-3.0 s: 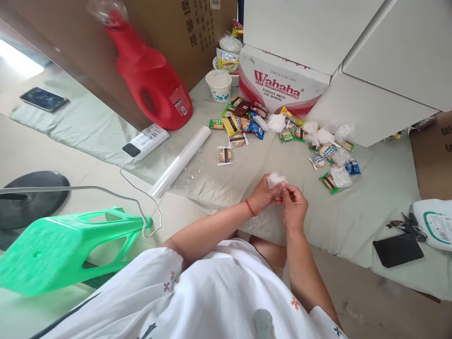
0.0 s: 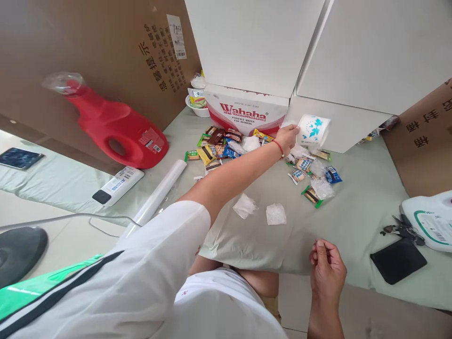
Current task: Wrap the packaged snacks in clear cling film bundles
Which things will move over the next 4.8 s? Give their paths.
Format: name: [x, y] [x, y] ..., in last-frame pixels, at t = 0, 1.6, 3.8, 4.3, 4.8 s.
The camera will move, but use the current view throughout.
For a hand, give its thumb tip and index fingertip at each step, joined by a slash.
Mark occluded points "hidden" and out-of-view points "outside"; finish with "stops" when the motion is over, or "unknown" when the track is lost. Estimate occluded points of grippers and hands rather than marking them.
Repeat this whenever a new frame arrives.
white paper cup with teal pattern: [314, 130] [299, 144] [368, 136] stops
green-edged cracker packet: [311, 197] [311, 197] [311, 197] [310, 195] [289, 181]
left hand: [303, 125]/[299, 130] [289, 142]/[284, 150] [234, 146]/[231, 148] [225, 163]/[225, 166] [277, 172]/[280, 170]

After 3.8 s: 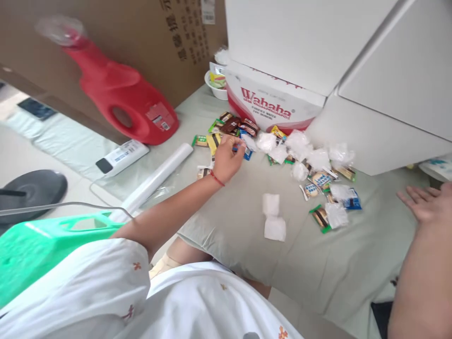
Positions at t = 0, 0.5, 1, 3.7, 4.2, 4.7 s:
white plastic bowl: [216, 85] [216, 85] [216, 85] [215, 81] [202, 97] [248, 108]
long yellow snack packet: [218, 80] [218, 80] [218, 80] [218, 80] [199, 92] [214, 109]
green-edged cracker packet: [321, 218] [319, 214] [299, 194] stops
left hand: [246, 142]/[242, 143] [232, 160]/[231, 162] [287, 180]/[291, 178] [226, 100]/[226, 91] [206, 108]/[202, 112] [227, 107]/[219, 116]
right hand: [437, 179]/[432, 187] [353, 193]/[360, 195] [338, 171]/[356, 169] unknown

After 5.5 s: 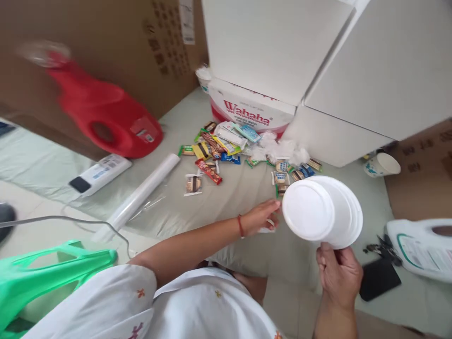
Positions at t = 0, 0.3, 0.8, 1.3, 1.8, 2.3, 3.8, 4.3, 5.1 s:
white plastic bowl: [322, 212] [365, 219] [375, 170] [379, 177] stops
clear cling film sheet: [267, 228] [267, 228] [267, 228] [267, 228] [261, 227] [250, 245] [252, 235] [249, 248] [224, 242]
left hand: [284, 207]/[283, 211] [240, 212]/[241, 213] [218, 227]/[220, 223] [244, 224]/[247, 220] [257, 225]/[258, 224] [251, 250]/[245, 249] [243, 249]/[235, 249] [234, 249]/[228, 248] [207, 231]/[206, 231]
right hand: [324, 242]/[324, 244] [364, 231]/[363, 228] [372, 183]/[378, 178] [340, 199]/[339, 197] [267, 224]/[267, 222] [257, 242]/[255, 237] [261, 262]/[262, 256] [242, 274]/[255, 256] [293, 257]/[288, 240]

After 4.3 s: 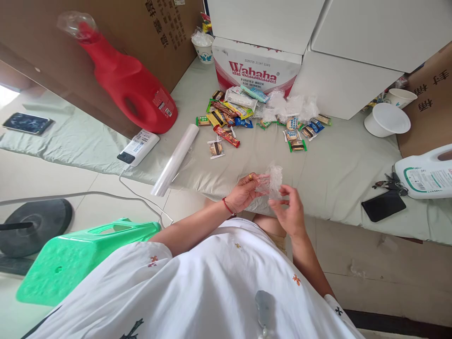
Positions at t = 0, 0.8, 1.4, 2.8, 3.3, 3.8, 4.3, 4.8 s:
clear cling film sheet: [273, 183] [253, 179] [251, 193] [277, 181] [288, 176] [287, 175] [287, 172] [294, 178]
left hand: [263, 181]/[256, 185] [238, 172]/[237, 173] [224, 173]/[222, 173] [258, 202]/[260, 193] [270, 183]/[264, 188] [273, 189]/[271, 195] [270, 199]/[282, 200] [280, 186]/[273, 191]
right hand: [272, 199]/[278, 190] [310, 183]/[304, 177] [278, 207]/[274, 199] [282, 188]/[280, 191] [281, 190]/[280, 196] [287, 189]/[278, 196] [282, 192]/[277, 193] [279, 193]/[275, 195]

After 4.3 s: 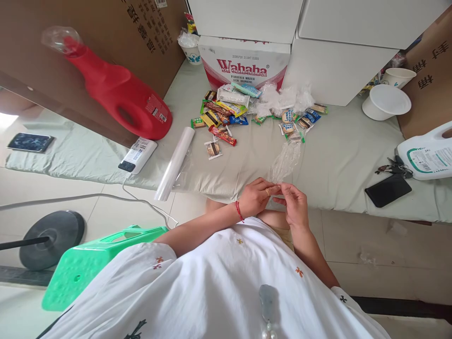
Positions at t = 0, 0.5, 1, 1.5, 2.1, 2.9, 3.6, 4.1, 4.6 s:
clear cling film sheet: [285, 165] [293, 170] [270, 176] [275, 183] [270, 179] [271, 170] [276, 162] [300, 179] [288, 173]
left hand: [271, 193]/[283, 193] [280, 179]/[274, 185] [238, 158]/[235, 164] [242, 163]/[238, 169] [246, 179]/[244, 181] [251, 163]/[249, 172] [242, 148]/[238, 156] [282, 166]/[268, 172] [273, 171]/[276, 156]
right hand: [282, 185]/[277, 187] [279, 186]/[276, 189] [300, 197]/[299, 201] [296, 190]/[302, 184] [281, 179]/[281, 178] [286, 175]/[280, 179] [325, 155]/[324, 157] [286, 169]/[280, 155] [284, 156]/[282, 160]

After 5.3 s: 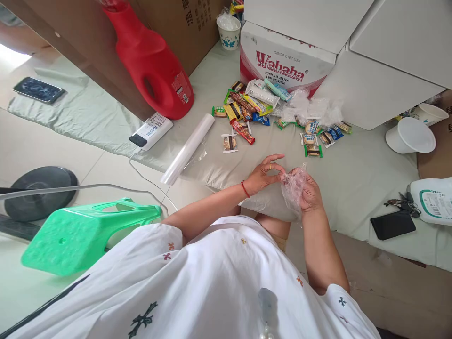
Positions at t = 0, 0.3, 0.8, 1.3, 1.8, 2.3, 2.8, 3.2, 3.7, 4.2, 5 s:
clear cling film sheet: [294, 189] [284, 191] [270, 183] [280, 180] [283, 178] [275, 178] [273, 181] stops
long yellow snack packet: [258, 106] [258, 106] [258, 106] [258, 106] [258, 106] [258, 106] [258, 106] [258, 106] [258, 106] [258, 106] [295, 128]
left hand: [287, 177]/[284, 176] [268, 168]/[262, 171] [241, 158]/[237, 148] [268, 185]/[271, 167] [265, 179]/[260, 159] [262, 181]/[259, 160] stops
right hand: [292, 174]/[291, 176] [308, 172]/[307, 173] [285, 151]/[284, 151] [287, 139]/[288, 141] [306, 171]/[310, 173] [272, 123]/[275, 125] [277, 120]/[276, 121] [262, 109]/[261, 109] [267, 128]/[269, 120] [277, 116]/[277, 118] [298, 138]/[301, 137]

